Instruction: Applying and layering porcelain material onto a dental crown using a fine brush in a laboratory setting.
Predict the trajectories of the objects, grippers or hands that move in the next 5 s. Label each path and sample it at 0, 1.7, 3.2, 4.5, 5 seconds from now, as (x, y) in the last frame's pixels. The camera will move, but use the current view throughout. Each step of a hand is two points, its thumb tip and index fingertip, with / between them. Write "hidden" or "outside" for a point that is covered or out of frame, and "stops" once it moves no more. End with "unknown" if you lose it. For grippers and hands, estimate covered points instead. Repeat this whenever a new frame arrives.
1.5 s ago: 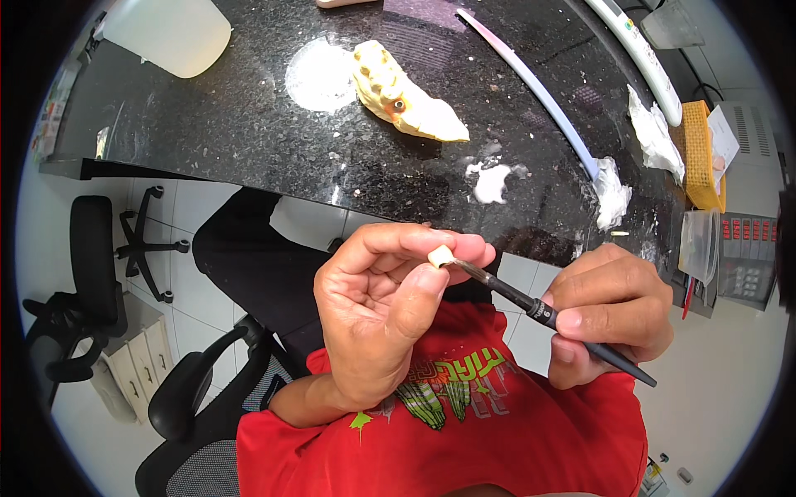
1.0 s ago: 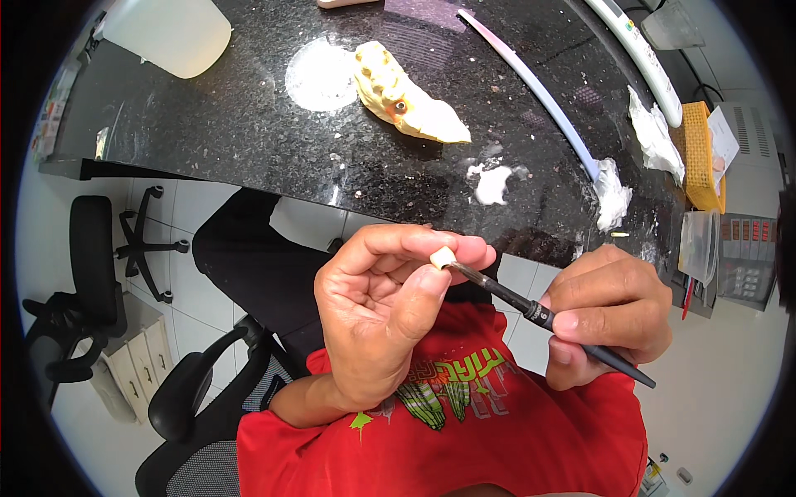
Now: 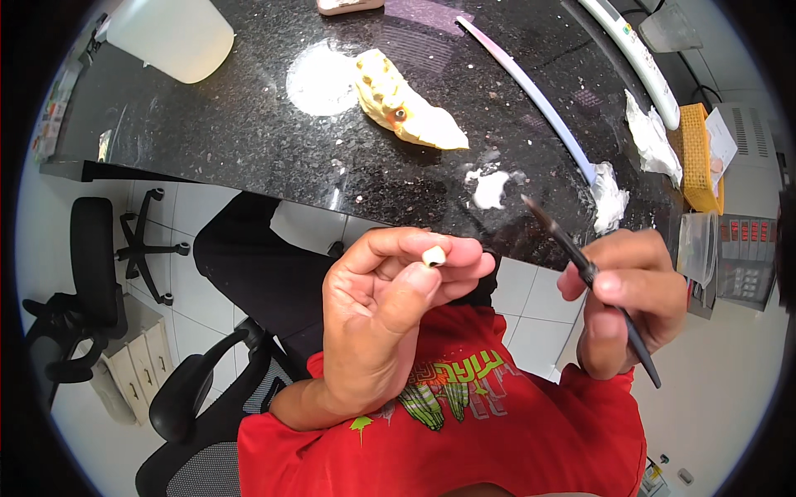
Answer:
black fine-tipped brush: (596, 282) (536, 315) (538, 318) (532, 317) (530, 317)
left hand: (421, 273)/(432, 243) (422, 267)/(436, 227) stops
right hand: (583, 297)/(602, 279) (513, 328)/(548, 318) (515, 329)/(546, 322) (516, 328)/(538, 318) (516, 328)/(537, 319)

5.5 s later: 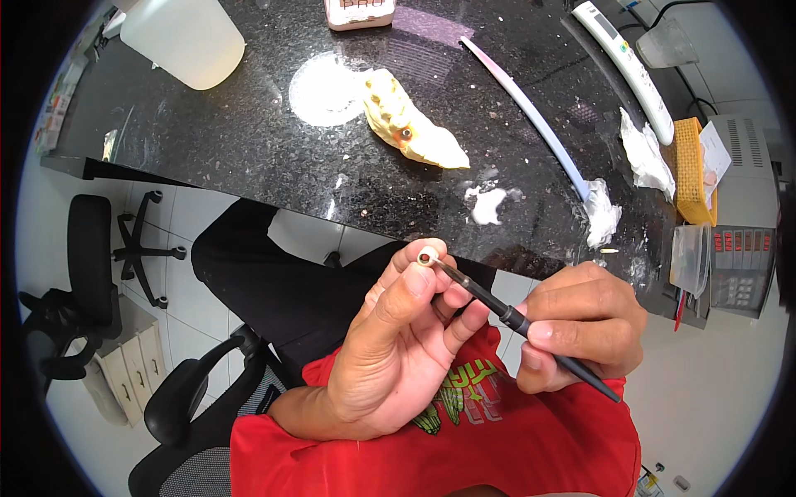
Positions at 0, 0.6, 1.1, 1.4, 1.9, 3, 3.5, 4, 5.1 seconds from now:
small white dental crown: (427, 257) (420, 285) (483, 297) (493, 293) (527, 306) hidden (498, 289) (394, 261) (404, 258)
black fine-tipped brush: (526, 327) (654, 191) (684, 203) (691, 193) (650, 285) (671, 314) (717, 261) (639, 299) (588, 277)
crumpled white tissue: (645, 155) (645, 155) (653, 162) (654, 145) (529, 221) (507, 270) (675, 146) (635, 150) (635, 150)
left hand: (413, 272)/(434, 243) (414, 307)/(407, 262) (482, 305)/(467, 279) (494, 303)/(481, 289) (528, 317)/(516, 295) (524, 323)/(496, 283) (501, 296)/(492, 277) (402, 261)/(376, 253) (407, 258)/(384, 255)
right hand: (518, 339)/(539, 331) (635, 172)/(646, 147) (648, 182)/(668, 158) (663, 174)/(672, 164) (598, 262)/(584, 235) (603, 317)/(603, 276) (713, 195)/(718, 166) (647, 330)/(618, 251) (555, 263)/(576, 250)

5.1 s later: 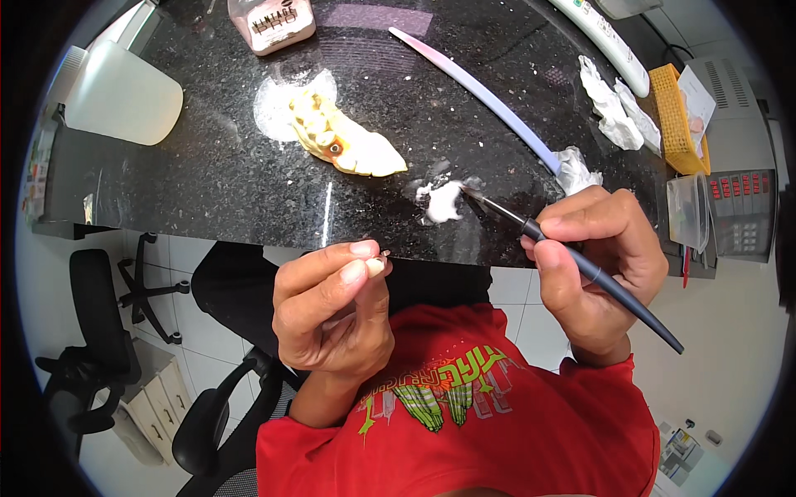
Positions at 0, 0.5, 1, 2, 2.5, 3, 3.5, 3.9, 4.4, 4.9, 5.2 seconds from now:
small white dental crown: (374, 266) (384, 267) (388, 267) stops
black fine-tipped brush: (572, 255) (568, 258) (507, 311) stops
left hand: (380, 263)/(350, 268) (387, 260)/(358, 268) stops
right hand: (534, 245)/(555, 228) (536, 255)/(560, 233) (490, 325)/(519, 300) (490, 322)/(512, 301) (488, 325)/(508, 302) (485, 322)/(502, 301) (487, 322)/(502, 299) (483, 321)/(499, 299) (484, 322)/(501, 301) stops

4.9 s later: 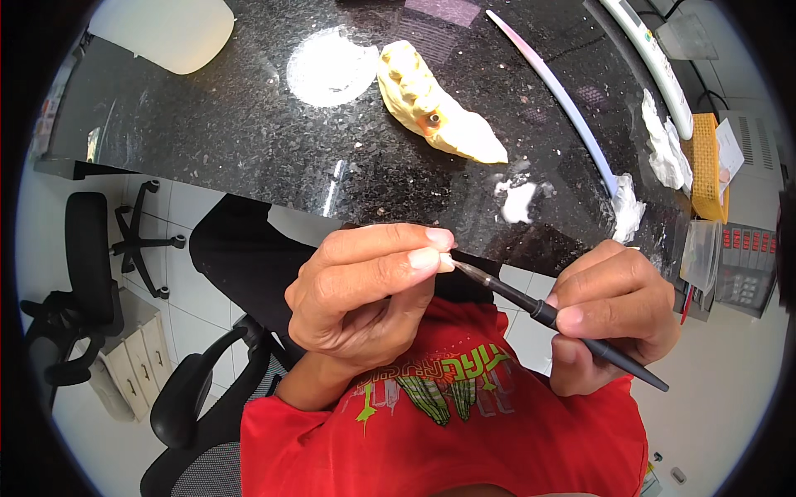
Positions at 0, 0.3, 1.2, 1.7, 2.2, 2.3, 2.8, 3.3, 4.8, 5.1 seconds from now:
small white dental crown: (445, 262) (445, 262) (443, 265) (433, 261) (431, 256) (433, 257) (430, 264) (418, 254) stops
black fine-tipped brush: (560, 322) (560, 321) (559, 326) (627, 282) (614, 285) (615, 283) (580, 327) (543, 330) stops
left hand: (443, 255)/(421, 255) (444, 255)/(423, 257) (445, 262)/(419, 256) (437, 257)/(408, 256) (420, 250)/(409, 252) (432, 253)/(408, 251) (425, 278)/(415, 243) (403, 271)/(415, 222) (410, 272)/(414, 229) (411, 272)/(415, 229)
right hand: (537, 332)/(565, 316) (537, 333)/(567, 316) (533, 338)/(563, 325) (608, 292)/(621, 272) (587, 278)/(601, 257) (589, 278)/(605, 257) (553, 347)/(591, 339) (535, 345)/(565, 336) (519, 352)/(556, 342) (521, 351)/(559, 340)

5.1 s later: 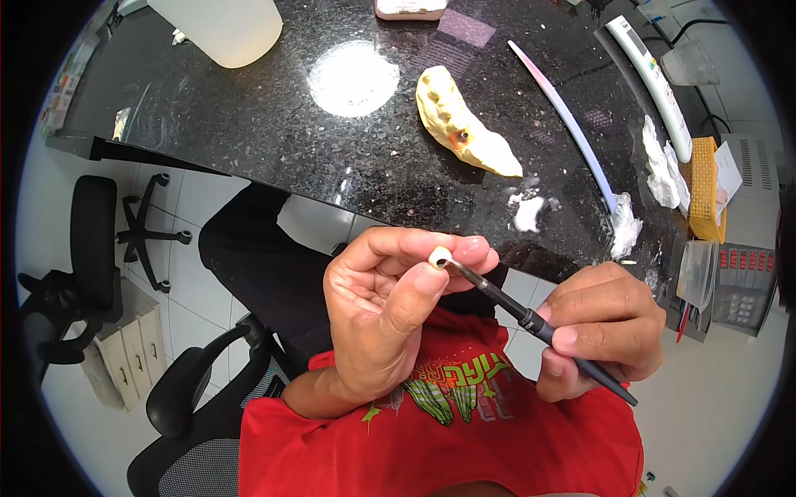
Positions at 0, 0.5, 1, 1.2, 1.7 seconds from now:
black fine-tipped brush: (544, 329) (563, 324) (548, 327) stops
left hand: (429, 269)/(433, 233) (432, 267)/(421, 235) (444, 261)/(426, 228) stops
right hand: (524, 347)/(560, 334) (546, 348)/(582, 331) (523, 339)/(557, 332) (533, 342)/(559, 330) (526, 347)/(564, 333)

